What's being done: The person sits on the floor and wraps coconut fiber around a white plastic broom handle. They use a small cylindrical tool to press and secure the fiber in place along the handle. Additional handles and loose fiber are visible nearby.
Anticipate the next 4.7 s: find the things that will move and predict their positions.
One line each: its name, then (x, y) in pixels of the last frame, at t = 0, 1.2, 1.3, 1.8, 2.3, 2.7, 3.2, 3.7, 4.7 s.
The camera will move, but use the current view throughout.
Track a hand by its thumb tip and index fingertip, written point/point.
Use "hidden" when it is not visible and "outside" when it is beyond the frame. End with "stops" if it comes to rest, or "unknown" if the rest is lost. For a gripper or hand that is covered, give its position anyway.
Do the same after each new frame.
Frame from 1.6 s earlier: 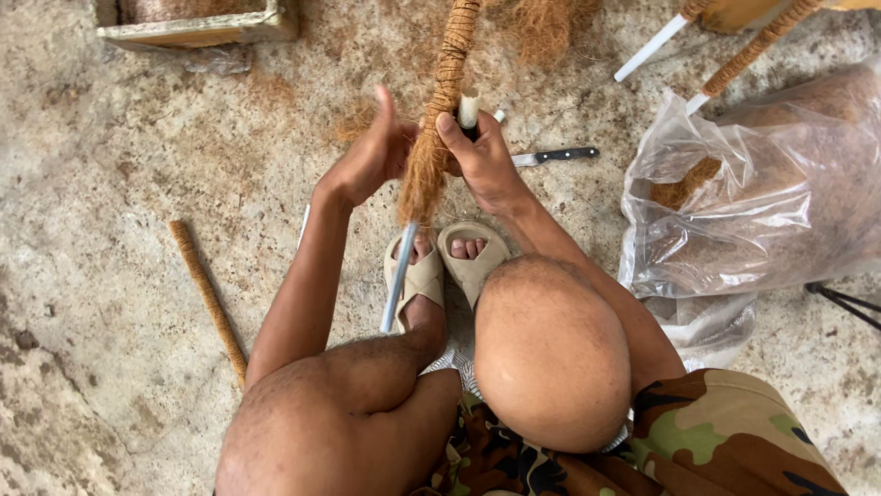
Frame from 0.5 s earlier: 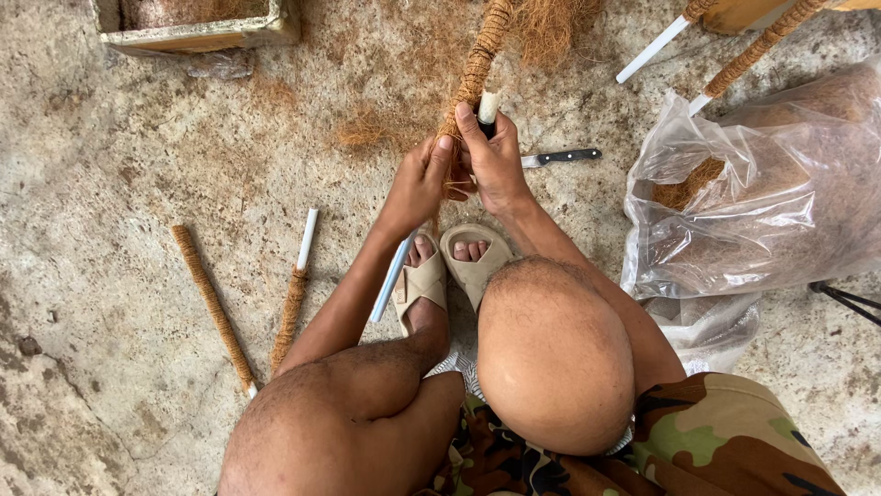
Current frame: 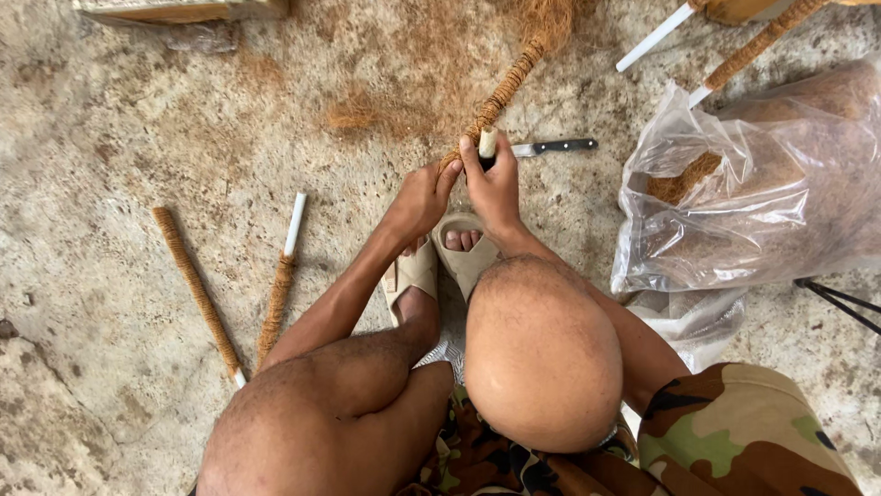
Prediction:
white handle wrapped in coconut fiber: (461, 149) (536, 239) (532, 231) (545, 259) (429, 127) (478, 133) (434, 120) (462, 173) (642, 205)
cream tube spool of black thread: (487, 153) (501, 86) (511, 77) (490, 88) (531, 133) (475, 181) (479, 114) (447, 132) outside
left hand: (465, 153)/(456, 183) (525, 275)/(477, 249) (533, 267)/(480, 244) (517, 307)/(485, 281) (449, 160)/(449, 163) (453, 194)/(462, 173) (441, 162)/(419, 201) (500, 191)/(499, 168) (575, 242)/(505, 270)
right hand: (454, 115)/(458, 124) (460, 155)/(511, 138) (454, 150)/(515, 135) (456, 166)/(502, 143) (501, 137)/(495, 159) (447, 201)/(442, 189) (437, 161)/(460, 166) (416, 206)/(451, 176) (411, 97)/(456, 73)

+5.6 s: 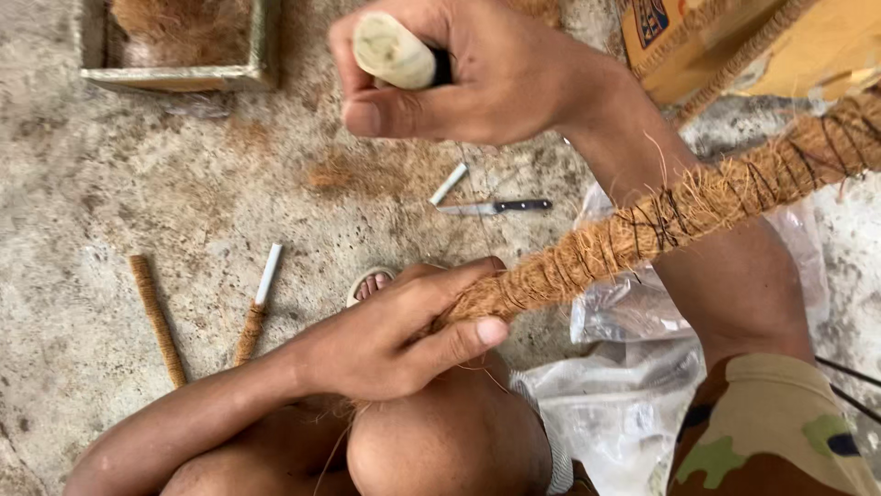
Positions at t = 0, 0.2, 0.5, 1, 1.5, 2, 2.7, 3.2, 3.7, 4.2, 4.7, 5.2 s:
white handle wrapped in coconut fiber: (530, 284) (531, 289) (521, 288) (404, 163) (417, 254) (508, 256) (494, 241) (439, 171) (444, 180) (509, 277) (536, 296) (429, 151)
cream tube spool of black thread: (410, 58) (363, 77) (320, 100) (469, 226) (433, 269) (399, 248) (438, 128) (504, 189) (446, 253) (415, 192) (468, 162) (477, 175)
left hand: (497, 328)/(510, 314) (506, 330)/(518, 305) (482, 329)/(499, 291) (404, 189)/(392, 210) (475, 281)/(478, 266) (461, 299)/(467, 278) (437, 299)/(441, 262) (453, 200)/(453, 209) (434, 188)/(435, 211) (471, 280)/(471, 266) (499, 325)/(468, 309) (442, 182)/(437, 173)
right hand: (370, 140)/(402, 124) (311, 174)/(363, 139) (301, 167)/(345, 153) (429, 234)/(449, 252) (439, 272)/(450, 262) (392, 318)/(401, 305) (404, 143)/(427, 164) (473, 192)/(480, 209) (421, 257)/(426, 244) (408, 226)/(428, 209) (441, 199)/(473, 199) (475, 158)/(461, 183)

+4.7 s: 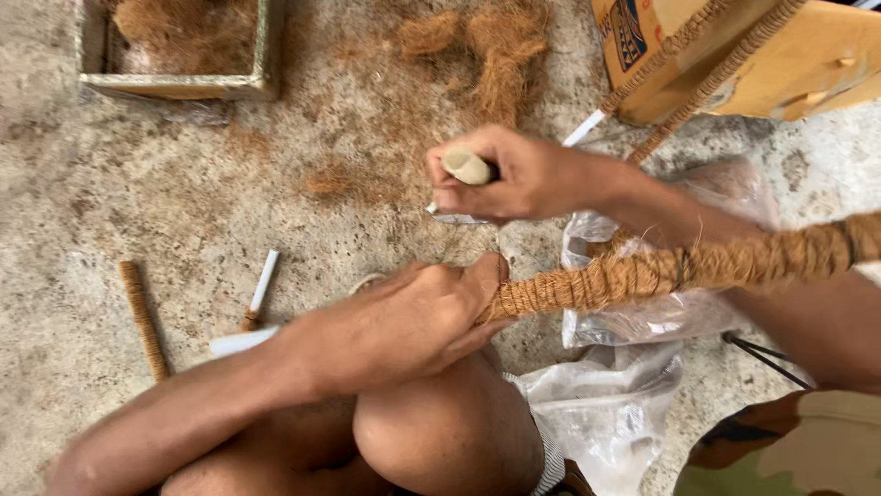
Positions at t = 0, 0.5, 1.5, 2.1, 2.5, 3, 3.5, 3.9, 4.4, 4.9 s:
white handle wrapped in coconut fiber: (537, 293) (434, 160) (412, 164) (400, 170) (442, 236) (523, 305) (418, 146) (430, 207) (501, 318) (431, 167)
cream tube spool of black thread: (474, 169) (479, 183) (452, 164) (440, 177) (443, 231) (450, 215) (482, 151) (433, 230) (417, 217) (496, 179)
left hand: (503, 322)/(473, 307) (447, 189)/(440, 181) (407, 185)/(392, 161) (405, 178)/(402, 193) (452, 241)/(441, 249) (472, 339)/(431, 322) (415, 158)/(416, 202) (409, 225)/(418, 199) (471, 348)/(432, 324) (430, 200)/(419, 226)
right hand: (450, 203)/(477, 204) (478, 167)/(463, 190) (422, 156)/(427, 178) (412, 179)/(420, 187) (446, 240)/(435, 216) (437, 264)/(468, 252) (456, 147)/(458, 166) (420, 237)/(416, 224) (402, 261)/(429, 250) (472, 182)/(471, 207)

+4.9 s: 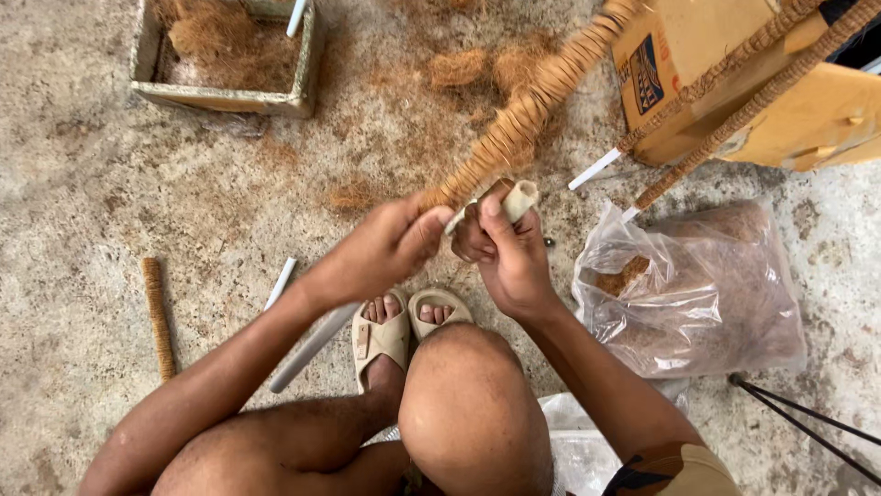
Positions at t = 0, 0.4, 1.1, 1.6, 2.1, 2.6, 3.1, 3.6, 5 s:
white handle wrapped in coconut fiber: (454, 190) (451, 205) (518, 317) (446, 204) (436, 216) (478, 284) (486, 209) (451, 195) (423, 202)
cream tube spool of black thread: (515, 205) (470, 259) (469, 204) (499, 209) (470, 249) (448, 192) (495, 173) (486, 219) (476, 199)
left hand: (451, 220)/(438, 245) (443, 230)/(437, 228) (471, 312)/(462, 301) (452, 235)/(458, 215) (434, 222)/(425, 218) (447, 271)/(453, 268) (470, 245)/(460, 240) (440, 211)/(425, 207) (438, 208)/(434, 242)
right hand: (493, 206)/(490, 231) (444, 264)/(448, 262) (445, 250)/(478, 246) (489, 196)/(470, 223) (438, 251)/(446, 263) (438, 204)/(459, 206) (463, 228)/(465, 218) (448, 206)/(453, 231) (461, 194)/(458, 208)

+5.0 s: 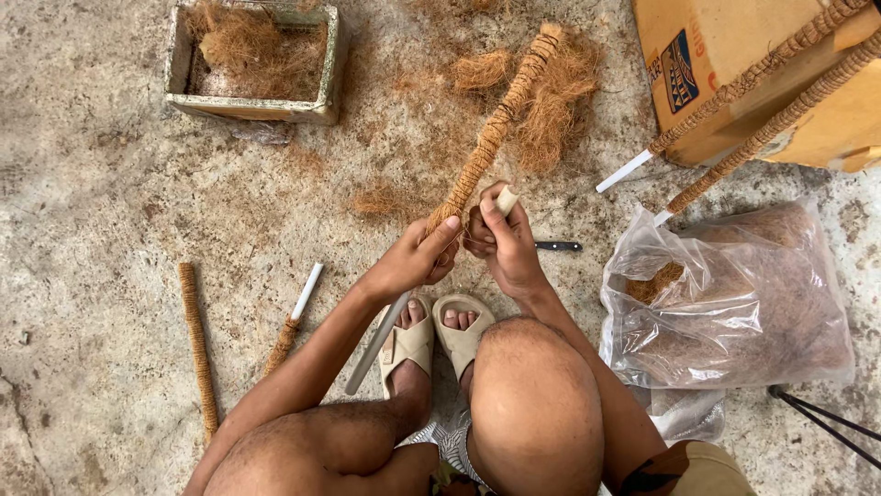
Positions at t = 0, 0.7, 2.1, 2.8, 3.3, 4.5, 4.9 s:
white handle wrapped in coconut fiber: (449, 209) (449, 265) (519, 285) (457, 235) (503, 289) (468, 223) (476, 244)
cream tube spool of black thread: (502, 205) (466, 268) (497, 182) (465, 261) (478, 257) (493, 249) (459, 255)
left hand: (464, 215)/(460, 249) (468, 270)/(467, 269) (485, 320)/(476, 304) (455, 250)/(449, 239) (490, 301)/(478, 293) (464, 244)/(459, 227) (473, 263)/(474, 261)
right hand: (486, 200)/(483, 214) (459, 283)/(452, 260) (458, 201)/(470, 214) (450, 262)/(454, 251) (488, 288)/(509, 287) (463, 252)/(476, 261) (445, 269)/(444, 261)

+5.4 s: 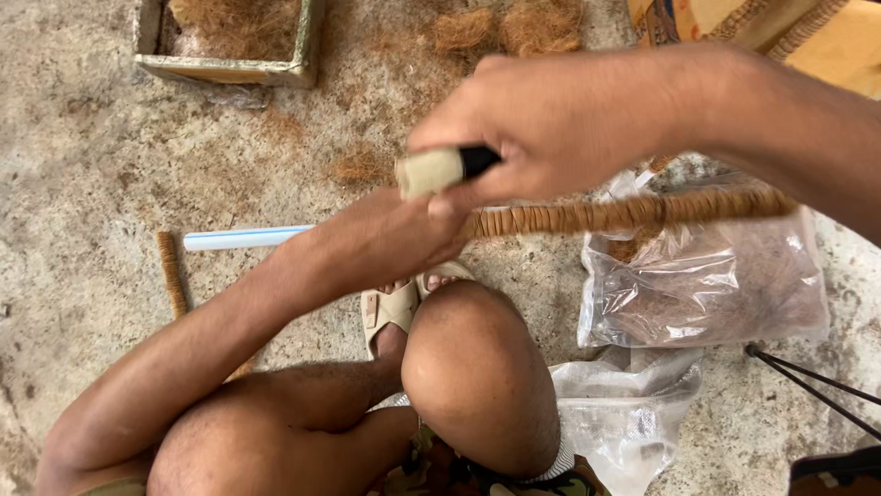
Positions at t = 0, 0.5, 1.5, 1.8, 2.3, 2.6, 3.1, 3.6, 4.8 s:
white handle wrapped in coconut fiber: (482, 223) (490, 252) (430, 172) (448, 202) (491, 270) (512, 264) (419, 166) (425, 177) (500, 184)
cream tube spool of black thread: (449, 168) (408, 190) (473, 204) (445, 211) (456, 200) (459, 173) (479, 152) (472, 165) (529, 171)
left hand: (449, 222)/(449, 216) (454, 284)/(463, 254) (433, 200)/(433, 196) (441, 208)/(438, 203) (467, 256)/(458, 253) (454, 279)/(467, 251) (443, 205)/(444, 212) (444, 210)/(445, 203) (496, 236)/(476, 210)
right hand: (428, 227)/(453, 210) (400, 246)/(421, 236) (446, 202)/(452, 218) (428, 229)/(438, 230) (442, 253)/(470, 240) (434, 213)/(447, 216) (462, 143)/(441, 169) (441, 160)/(435, 156) (510, 184)/(480, 172)

